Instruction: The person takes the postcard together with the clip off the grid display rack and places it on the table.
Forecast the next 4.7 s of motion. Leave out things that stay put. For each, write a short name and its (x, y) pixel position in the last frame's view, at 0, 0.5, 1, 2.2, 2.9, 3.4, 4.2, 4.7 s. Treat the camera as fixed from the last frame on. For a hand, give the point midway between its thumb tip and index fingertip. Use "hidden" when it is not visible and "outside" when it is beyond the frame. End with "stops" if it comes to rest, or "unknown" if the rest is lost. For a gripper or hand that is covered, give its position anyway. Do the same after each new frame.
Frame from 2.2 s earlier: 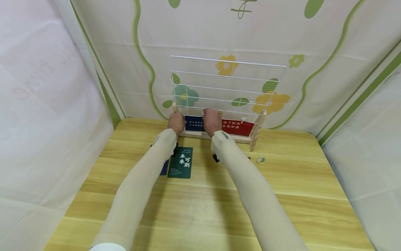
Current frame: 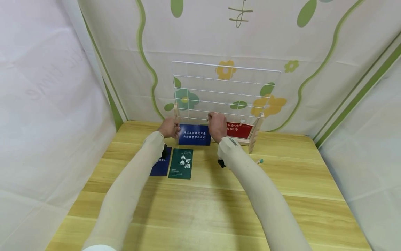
blue landscape postcard: (195, 135) (192, 137) (187, 141) (178, 156) (174, 169) (170, 177) (164, 187) (162, 191)
wooden clip with white heart: (209, 117) (210, 118) (213, 122) (226, 135) (233, 143) (235, 151) (234, 159) (236, 161)
left hand: (178, 131) (175, 133) (169, 136) (160, 150) (154, 162) (151, 170) (145, 179) (143, 183)
right hand: (208, 116) (208, 117) (212, 120) (227, 134) (233, 143) (236, 150) (236, 157) (237, 160)

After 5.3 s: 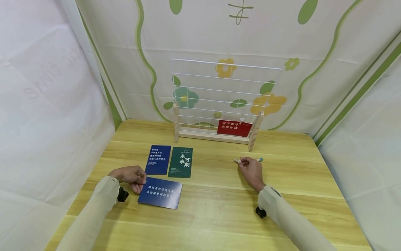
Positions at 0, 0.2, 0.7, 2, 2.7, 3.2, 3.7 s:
left hand: (142, 186) (142, 186) (141, 186) (160, 166) (182, 149) (195, 140) unknown
right hand: (240, 162) (241, 164) (242, 165) (244, 157) (244, 143) (244, 132) unknown

